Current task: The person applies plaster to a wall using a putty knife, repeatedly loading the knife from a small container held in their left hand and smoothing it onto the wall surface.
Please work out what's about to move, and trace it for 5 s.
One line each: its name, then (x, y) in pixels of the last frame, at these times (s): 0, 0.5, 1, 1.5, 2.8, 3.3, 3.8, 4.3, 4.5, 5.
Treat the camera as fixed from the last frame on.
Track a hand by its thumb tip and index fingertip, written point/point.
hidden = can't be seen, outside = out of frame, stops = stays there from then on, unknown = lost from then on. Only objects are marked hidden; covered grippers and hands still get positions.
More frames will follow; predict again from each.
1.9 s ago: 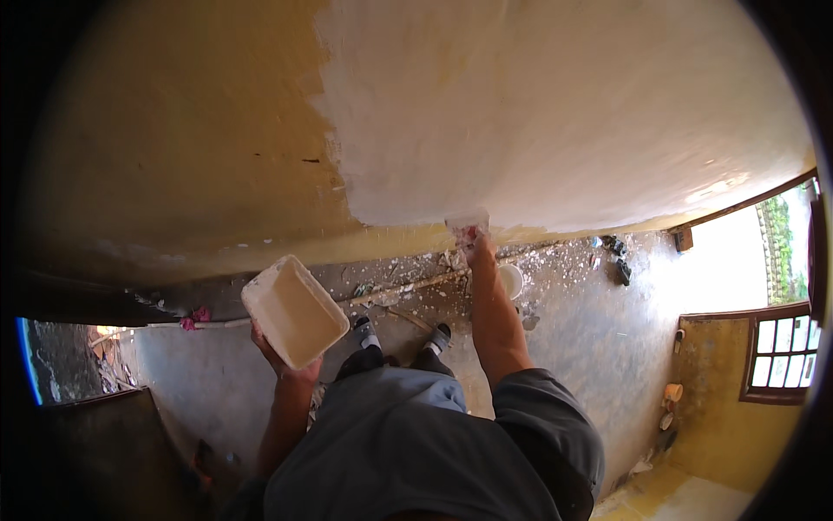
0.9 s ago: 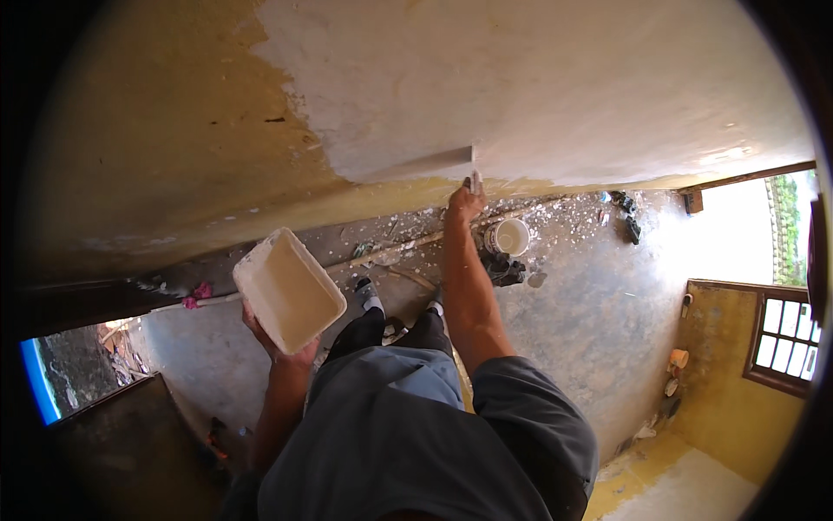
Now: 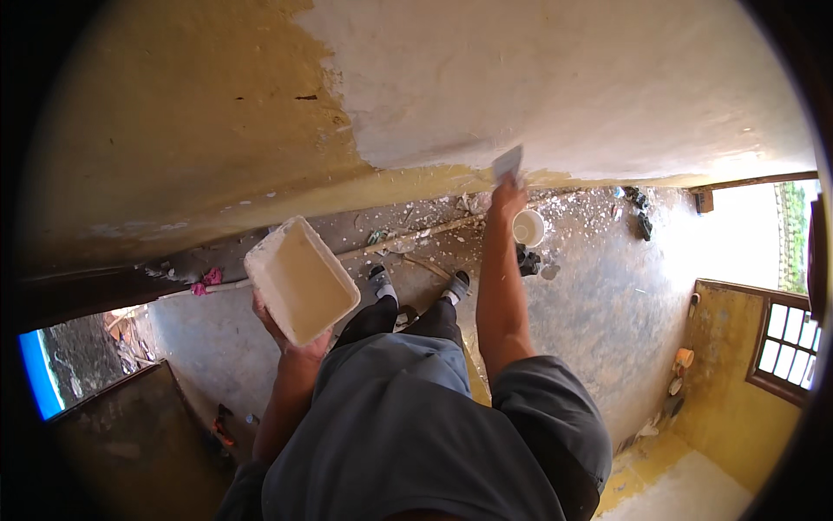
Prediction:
white rectangular plaster container: (301, 280) (297, 287) (293, 290) (294, 290) (289, 284) (286, 288) stops
flat red putty knife: (509, 165) (419, 155) (376, 182) (491, 154) (429, 169) (416, 157) (551, 143) (387, 196) (390, 194) (396, 176)
left hand: (252, 293)/(279, 259) (249, 302)/(275, 269) (250, 306)/(276, 274) (253, 305)/(279, 276) (245, 297)/(273, 266) (244, 299)/(272, 269) (242, 313)/(267, 282) (237, 301)/(266, 267) (241, 302)/(268, 271) (240, 304)/(268, 274)
right hand: (509, 172)/(510, 175) (413, 169)/(420, 160) (391, 190)/(398, 181) (478, 161)/(491, 155) (430, 163)/(428, 160) (408, 160)/(422, 155) (548, 153)/(548, 153) (387, 203)/(392, 200) (380, 183)/(384, 178) (387, 178)/(392, 172)

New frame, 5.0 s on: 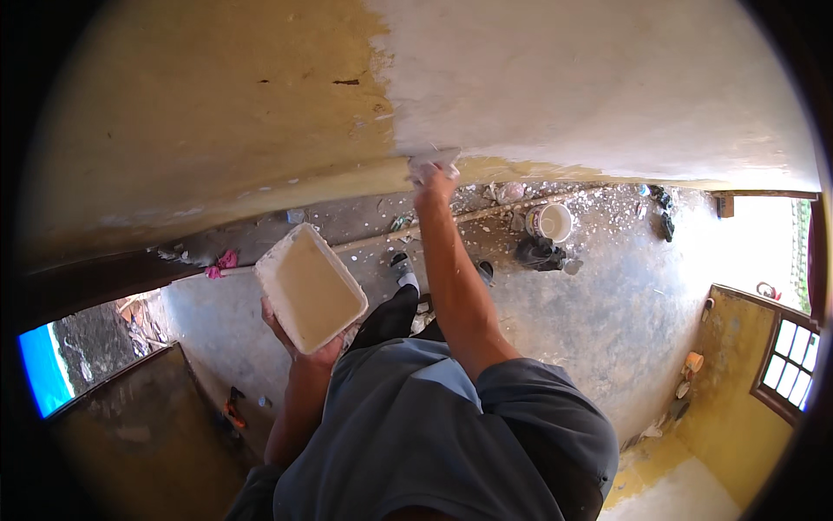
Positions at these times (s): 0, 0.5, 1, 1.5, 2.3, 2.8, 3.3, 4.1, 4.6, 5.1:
white rectangular plaster container: (310, 288) (313, 286) (349, 268) (361, 272) (405, 249) (410, 245) (439, 227) (455, 221) (466, 209) (410, 200)
flat red putty knife: (433, 164) (518, 153) (523, 154) (512, 180) (651, 91) (626, 106) (541, 145) (483, 196) (513, 190) (553, 174)
left hand: (263, 300)/(294, 266) (265, 298)/(295, 260) (292, 277)/(336, 236) (303, 269)/(348, 231) (352, 236)/(395, 218) (357, 234)/(398, 210) (381, 215)/(426, 192) (420, 206)/(469, 184) (417, 190)/(465, 177) (343, 201)/(388, 165)
right hand: (424, 165)/(430, 159) (508, 159)/(512, 153) (521, 158)/(530, 152) (502, 184)/(507, 178) (622, 94)/(644, 87) (633, 93)/(636, 99) (539, 161)/(541, 144) (483, 206)/(498, 185) (526, 176)/(527, 168) (572, 186)/(570, 183)

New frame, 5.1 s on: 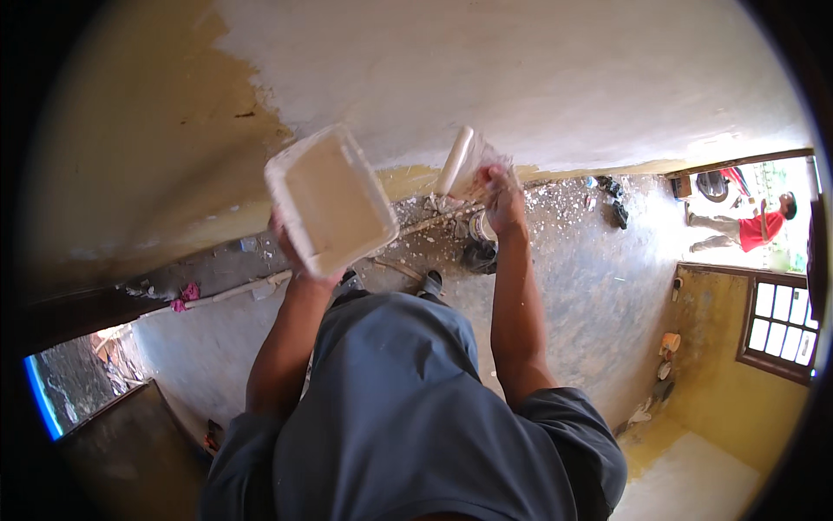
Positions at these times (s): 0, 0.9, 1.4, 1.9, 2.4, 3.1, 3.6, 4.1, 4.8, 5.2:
white rectangular plaster container: (331, 201) (293, 267) (301, 255) (304, 247) (301, 272) (321, 269) (322, 254) (315, 266) (291, 281) (294, 266)
flat red putty knife: (471, 167) (460, 159) (491, 113) (480, 161) (472, 188) (504, 144) (615, 56) (547, 139) (456, 170) (494, 116)
left hand: (272, 206)/(311, 173) (242, 278)/(271, 247) (250, 261)/(284, 230) (253, 247)/(291, 217) (252, 278)/(289, 244) (268, 275)/(305, 243) (264, 262)/(298, 229) (262, 272)/(299, 236) (241, 290)/(274, 254) (242, 275)/(277, 239)
right hand: (491, 175)/(489, 173) (468, 160)/(468, 155) (508, 100)/(507, 97) (685, 34)/(660, 20) (474, 190)/(475, 188) (507, 133)/(507, 131) (622, 32)/(615, 28) (561, 145)/(552, 139) (462, 166)/(463, 161) (509, 101)/(507, 104)

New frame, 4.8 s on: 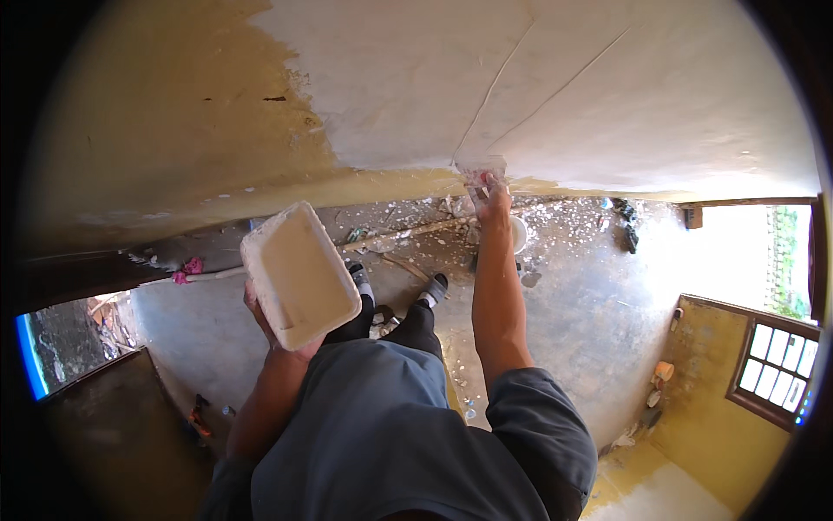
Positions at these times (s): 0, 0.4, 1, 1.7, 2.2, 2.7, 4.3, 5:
white rectangular plaster container: (301, 275) (306, 260) (300, 253) (296, 248) (293, 244) (290, 232) (297, 248) (295, 247)
flat red putty knife: (480, 177) (529, 131) (488, 161) (458, 184) (512, 128) hidden (500, 128) (739, 94)
left hand: (249, 278)/(286, 245) (251, 264)/(292, 230) (248, 249)/(290, 217) unknown
right hand: (487, 174)/(488, 169) (547, 118)/(544, 121) unknown

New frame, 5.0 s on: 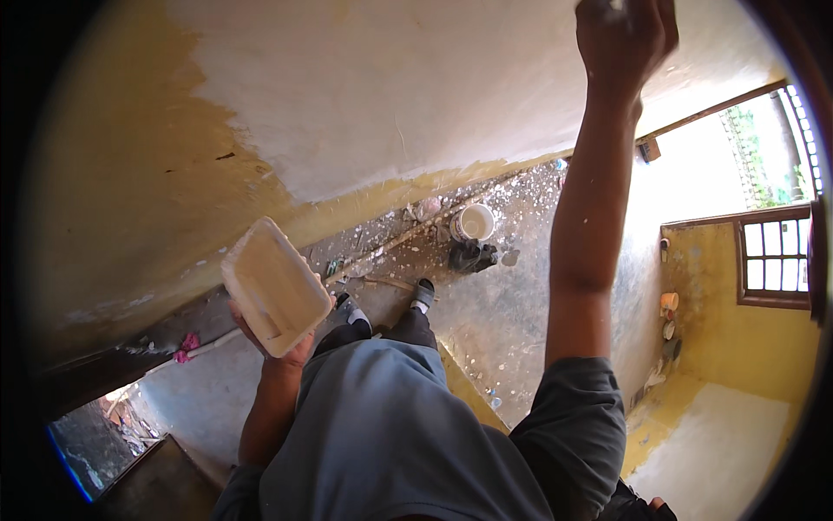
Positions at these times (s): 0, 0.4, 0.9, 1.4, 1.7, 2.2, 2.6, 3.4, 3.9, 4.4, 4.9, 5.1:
white rectangular plaster container: (276, 287) (288, 286) (316, 276) (322, 272) (299, 279) (283, 293) (293, 301) (293, 287) (291, 284) (294, 287) (289, 289) (287, 291)
flat red putty knife: (616, 10) (491, 58) (438, 147) (435, 192) (501, 115) (453, 119) (424, 123) (416, 47) (384, 127) (400, 187) (416, 173) (422, 144)
left hand: (229, 302)/(270, 254) (240, 302)/(288, 252) (268, 284)/(324, 246) (274, 279)/(330, 244) (253, 290)/(302, 250) (238, 306)/(280, 262) (251, 310)/(290, 272) (252, 293)/(288, 260) (249, 293)/(292, 256) (255, 298)/(296, 266) (245, 299)/(282, 259) (242, 300)/(275, 262)
right hand: outside (474, 90)/(477, 68) (429, 163)/(427, 153) (431, 198)/(438, 187) (493, 127)/(499, 112) outside (406, 150)/(405, 127) (401, 108)/(409, 85) (368, 158)/(368, 138) (398, 209)/(392, 195) (414, 166)/(419, 162) (430, 124)/(428, 123)

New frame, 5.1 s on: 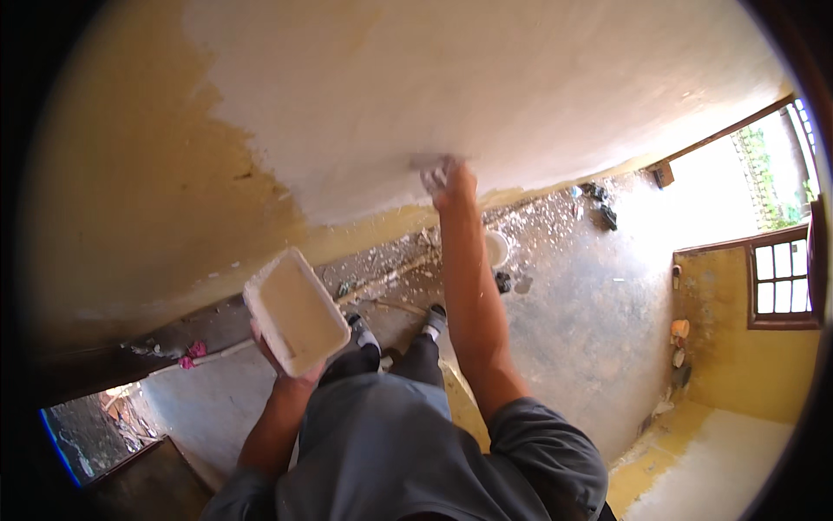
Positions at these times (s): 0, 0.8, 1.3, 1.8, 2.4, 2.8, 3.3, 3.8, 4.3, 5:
white rectangular plaster container: (297, 313) (267, 341) (270, 338) (283, 333) (281, 337) (281, 334) (283, 331) (281, 334) (276, 336) (287, 334)
flat red putty knife: (437, 173) (452, 150) (461, 156) (531, 163) (470, 195) (428, 178) (497, 140) (559, 135) (558, 111) (548, 148)
left hand: (251, 318)/(286, 283) (230, 350)/(263, 311) (230, 356)/(265, 313) (239, 346)/(281, 305) (240, 344)/(280, 306) (239, 342)/(281, 303) (239, 345)/(281, 304) (238, 346)/(279, 307) (236, 346)/(275, 309) (246, 341)/(286, 306)
right hand: (446, 153)/(444, 151) (439, 185)/(454, 161) (444, 187)/(454, 167) (524, 177)/(526, 168) (469, 202)/(472, 204) (431, 196)/(434, 185) (482, 160)/(487, 152) (553, 153)/(556, 145) (550, 134)/(553, 128) (537, 162)/(539, 159)

